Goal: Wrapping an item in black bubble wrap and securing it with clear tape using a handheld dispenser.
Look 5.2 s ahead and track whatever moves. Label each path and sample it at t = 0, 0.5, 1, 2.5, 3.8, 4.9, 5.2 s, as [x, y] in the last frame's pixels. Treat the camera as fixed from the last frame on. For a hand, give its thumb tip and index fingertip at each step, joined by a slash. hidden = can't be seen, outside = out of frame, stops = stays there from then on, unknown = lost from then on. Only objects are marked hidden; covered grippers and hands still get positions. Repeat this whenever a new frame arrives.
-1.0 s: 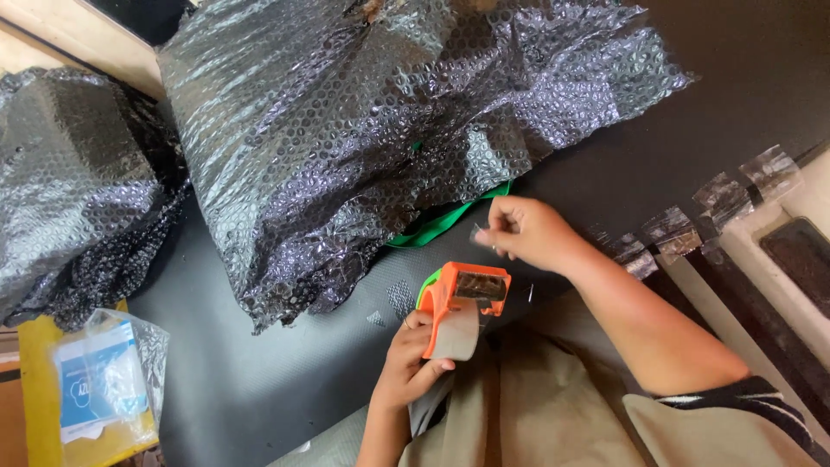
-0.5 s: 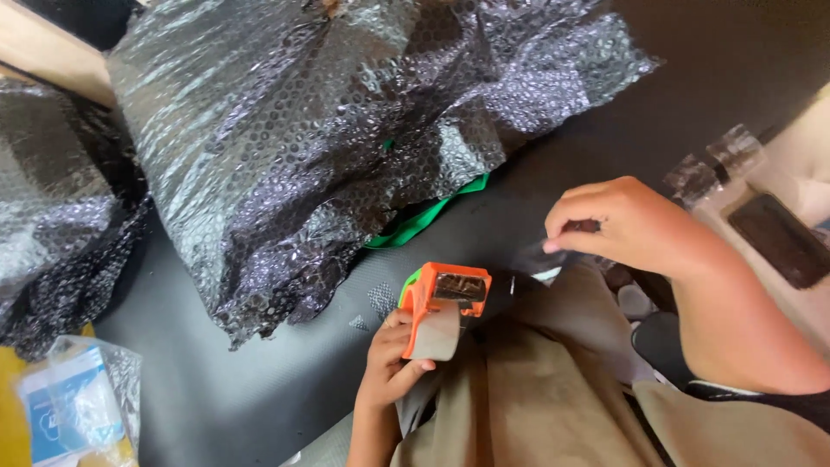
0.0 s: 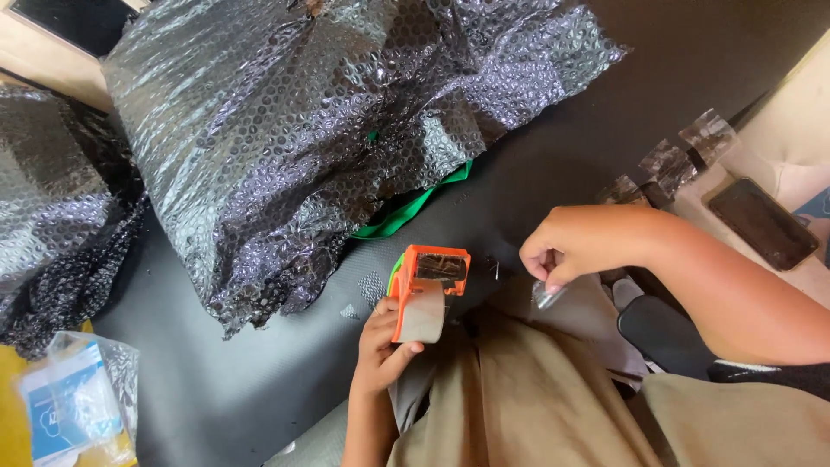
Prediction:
orange and green tape dispenser: [425, 289] [424, 289] [424, 289] [424, 277] [435, 290] [441, 288] [443, 287]
strip of clear tape: [546, 293] [536, 262] [506, 253] hidden [539, 261] [539, 261] hidden
strip of clear tape: hidden hidden hidden hidden [520, 237] [501, 240] [474, 240]
left hand: [419, 345]/[414, 346] [419, 345]/[410, 347] [419, 345]/[410, 347] [446, 313]/[433, 312] [452, 329]/[420, 334] [450, 330]/[439, 326] [432, 321]/[441, 319]
right hand: [555, 287]/[558, 282] [547, 275]/[555, 255] [530, 254]/[539, 247] [477, 264]/[489, 264] [534, 234]/[574, 221] [506, 216]/[536, 213] [468, 235]/[492, 228]

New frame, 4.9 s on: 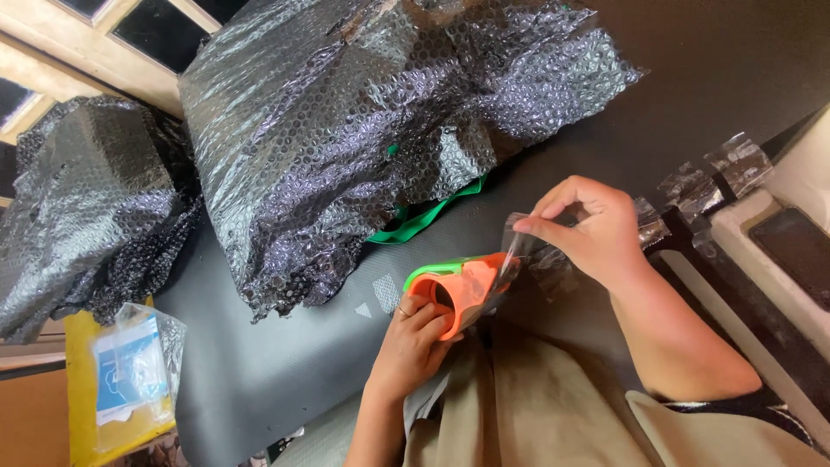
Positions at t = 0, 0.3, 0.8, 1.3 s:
orange and green tape dispenser: [456, 291] [459, 290] [459, 287] [288, 324]
strip of clear tape: [514, 246] [492, 247] [497, 238] [495, 276]
left hand: [461, 332]/[451, 327] [445, 321]/[454, 320] [454, 318]/[457, 316] [317, 346]/[311, 349]
right hand: [520, 223]/[549, 223] [486, 240]/[510, 235] [491, 225]/[514, 229] [494, 267]/[518, 256]

